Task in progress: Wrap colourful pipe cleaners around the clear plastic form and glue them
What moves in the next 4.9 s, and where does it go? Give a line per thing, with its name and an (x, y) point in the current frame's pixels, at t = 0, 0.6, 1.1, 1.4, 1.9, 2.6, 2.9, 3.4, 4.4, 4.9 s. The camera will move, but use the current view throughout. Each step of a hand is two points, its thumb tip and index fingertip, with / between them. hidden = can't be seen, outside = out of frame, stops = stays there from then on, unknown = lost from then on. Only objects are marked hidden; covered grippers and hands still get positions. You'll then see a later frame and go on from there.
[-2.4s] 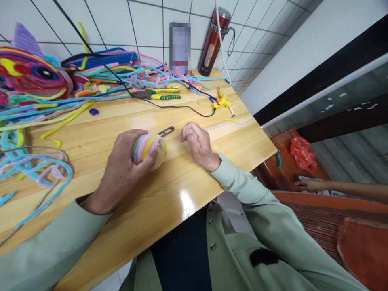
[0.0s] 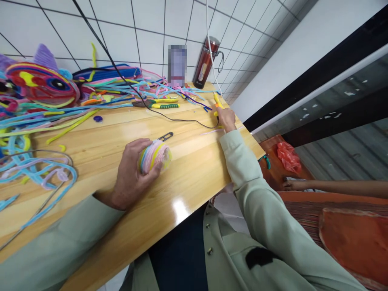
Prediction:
clear plastic form wrapped in pastel pipe cleaners: (155, 157) (143, 148) stops
yellow hot glue gun: (218, 105) (209, 106) (182, 129) (178, 133) stops
left hand: (159, 161)/(153, 145) (148, 151)/(137, 134) (145, 148)/(134, 131) (145, 148)/(134, 132) (148, 149)/(136, 132) stops
right hand: (220, 106)/(218, 113) (194, 121)/(194, 120) (181, 140)/(181, 145) (179, 145)/(174, 143) (178, 148)/(176, 148) (178, 146)/(184, 152) (178, 145)/(188, 153) stops

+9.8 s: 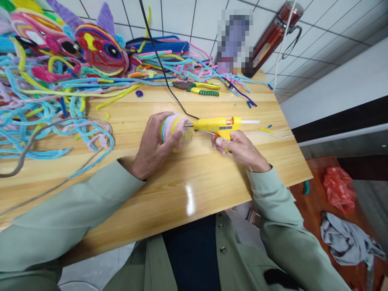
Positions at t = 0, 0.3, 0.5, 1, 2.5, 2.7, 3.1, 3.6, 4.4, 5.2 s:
yellow hot glue gun: (218, 125) (218, 126) (218, 125) (218, 125) (218, 125) (237, 106) (271, 102) (268, 104) (260, 107) (260, 107)
left hand: (180, 132)/(174, 116) (181, 133)/(174, 116) (181, 133)/(175, 116) (181, 134)/(174, 116) (181, 135)/(174, 118) (180, 135)/(174, 118) (180, 135)/(173, 117) (184, 139)/(177, 120) (188, 144)/(182, 122) (189, 145)/(183, 122)
right hand: (214, 141)/(222, 150) (214, 141)/(221, 151) (213, 139)/(222, 151) (214, 139)/(223, 150) (216, 139)/(219, 147) (239, 119)/(234, 125) (266, 98)/(268, 104) unknown

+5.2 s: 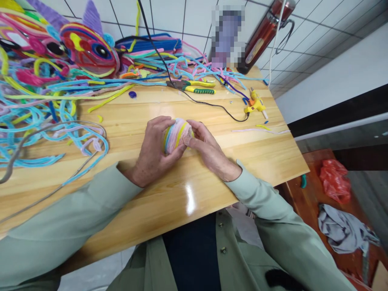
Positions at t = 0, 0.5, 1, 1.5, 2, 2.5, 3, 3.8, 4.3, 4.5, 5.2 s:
clear plastic form wrapped in pastel pipe cleaners: (178, 136) (177, 136) (174, 135) stops
small black thread snips: (196, 126) (196, 126) (196, 126) (193, 129) (207, 121) (194, 132) (192, 136) stops
left hand: (185, 145)/(178, 122) (183, 143)/(179, 122) (178, 140)/(170, 119) (175, 137)/(168, 118) (178, 138)/(170, 120) (179, 140)/(172, 119) (180, 140)/(172, 117) (180, 140)/(174, 119) (178, 137)/(171, 119) stops
right hand: (183, 138)/(186, 123) (198, 127)/(196, 118) (230, 111)/(231, 116) (194, 127)/(191, 130) (209, 118)/(206, 121) (193, 136)/(193, 140) (187, 140)/(189, 143) (185, 139)/(190, 144) (185, 139)/(189, 144) (185, 139)/(189, 142) (184, 139)/(187, 141)

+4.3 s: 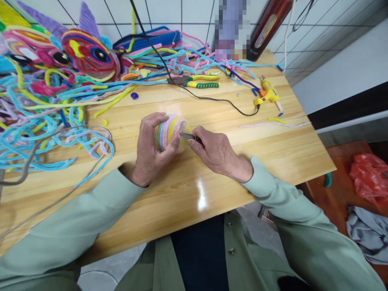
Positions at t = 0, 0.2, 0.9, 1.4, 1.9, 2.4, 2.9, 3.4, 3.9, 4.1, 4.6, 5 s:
small black thread snips: (192, 137) (193, 136) (192, 136) (191, 133) (190, 134) (190, 135) (190, 134) (200, 122) (205, 118) (213, 118) stops
left hand: (178, 138)/(169, 119) (177, 137)/(168, 119) (178, 138)/(170, 119) (178, 136)/(169, 116) (177, 134)/(168, 117) (177, 134)/(167, 117) (177, 130)/(164, 117) (175, 128)/(161, 116) (156, 113)/(164, 113) (156, 114)/(168, 115) (159, 114)/(170, 118) (160, 115)/(174, 119)
right hand: (186, 140)/(192, 143) (186, 140)/(191, 142) (185, 139)/(190, 141) (184, 135)/(189, 138) (183, 138)/(187, 139) (183, 138)/(187, 138) (183, 137)/(189, 138) (192, 126)/(196, 128) (189, 124)/(188, 106) (176, 132)/(178, 108) (173, 137)/(177, 107) (201, 121)/(191, 102)

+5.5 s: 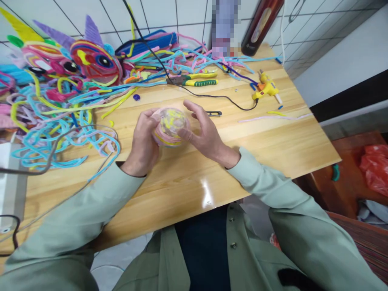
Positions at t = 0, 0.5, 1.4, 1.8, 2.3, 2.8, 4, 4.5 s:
left hand: (160, 115)/(164, 115) (177, 133)/(163, 112) (175, 133)/(163, 114) (175, 133)/(162, 113) (175, 133)/(164, 116) (176, 133)/(163, 116) stops
right hand: (173, 129)/(178, 103) (170, 154)/(171, 107) (175, 149)/(173, 110) (175, 146)/(177, 119) (175, 146)/(176, 120) (174, 145)/(176, 121) (178, 129)/(180, 125) (177, 127)/(182, 123)

